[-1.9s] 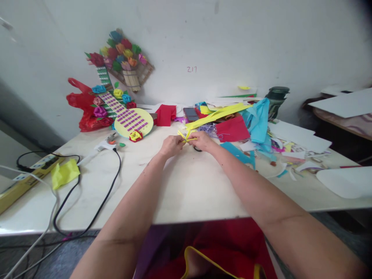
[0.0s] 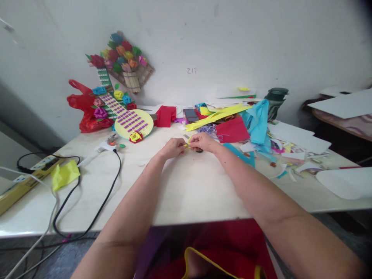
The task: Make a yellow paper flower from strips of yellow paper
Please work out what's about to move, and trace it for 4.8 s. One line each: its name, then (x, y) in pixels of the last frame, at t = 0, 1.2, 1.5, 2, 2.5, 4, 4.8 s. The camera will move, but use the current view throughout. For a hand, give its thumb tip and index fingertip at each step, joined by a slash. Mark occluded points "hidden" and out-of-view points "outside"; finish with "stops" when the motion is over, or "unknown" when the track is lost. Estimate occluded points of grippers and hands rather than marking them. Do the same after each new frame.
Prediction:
yellow paper flower: (188, 143) (185, 136) (184, 135) (185, 138) (187, 137) (183, 134) (184, 134)
left hand: (187, 147)/(185, 150) (183, 140)/(182, 140) (175, 131)/(173, 132) (177, 134)/(175, 134) (182, 139)/(180, 136) (182, 139)/(182, 138) (184, 139)/(184, 139)
right hand: (189, 145)/(190, 146) (188, 140)/(187, 141) (190, 137)/(188, 137) (190, 139)/(186, 139) (193, 136)/(190, 135) (185, 139)/(184, 141) (188, 137)/(187, 138)

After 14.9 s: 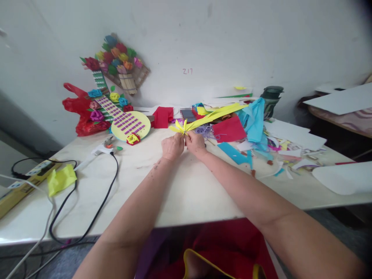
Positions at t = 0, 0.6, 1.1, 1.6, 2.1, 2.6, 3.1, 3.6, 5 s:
yellow paper flower: (181, 129) (183, 133) (182, 133) (182, 135) (182, 135) (182, 135) (183, 133) (184, 134) (180, 142)
left hand: (182, 138)/(180, 138) (179, 139)/(177, 136) (181, 140)/(179, 133) (182, 135)/(180, 137) (182, 135)/(179, 137) (181, 134)/(180, 136) (181, 134)/(175, 128) (170, 134)/(173, 128) (180, 142)/(176, 143)

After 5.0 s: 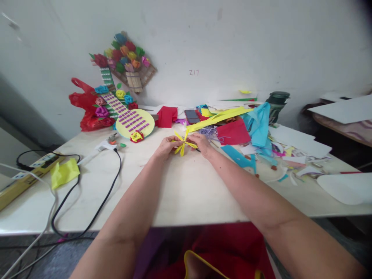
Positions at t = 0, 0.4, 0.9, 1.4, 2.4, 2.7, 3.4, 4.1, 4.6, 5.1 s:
right hand: (188, 136)/(188, 140) (188, 137)/(188, 140) (189, 139)/(189, 139) (191, 137)/(193, 133) (191, 136)/(191, 137) (191, 136)/(191, 138) stops

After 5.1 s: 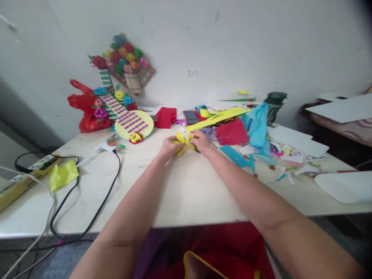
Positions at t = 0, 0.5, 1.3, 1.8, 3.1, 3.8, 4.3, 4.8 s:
yellow paper flower: (184, 143) (184, 143) (183, 142) (181, 150) (182, 142) (178, 140) stops
left hand: (186, 144)/(183, 143) (186, 144)/(182, 144) (186, 143)/(182, 142) (178, 134)/(181, 141) (184, 135)/(181, 139) stops
right hand: (191, 140)/(191, 141) (189, 142)/(188, 141) (188, 141)/(189, 143) (185, 145)/(187, 146) (184, 136)/(187, 140) (183, 140)/(183, 143) stops

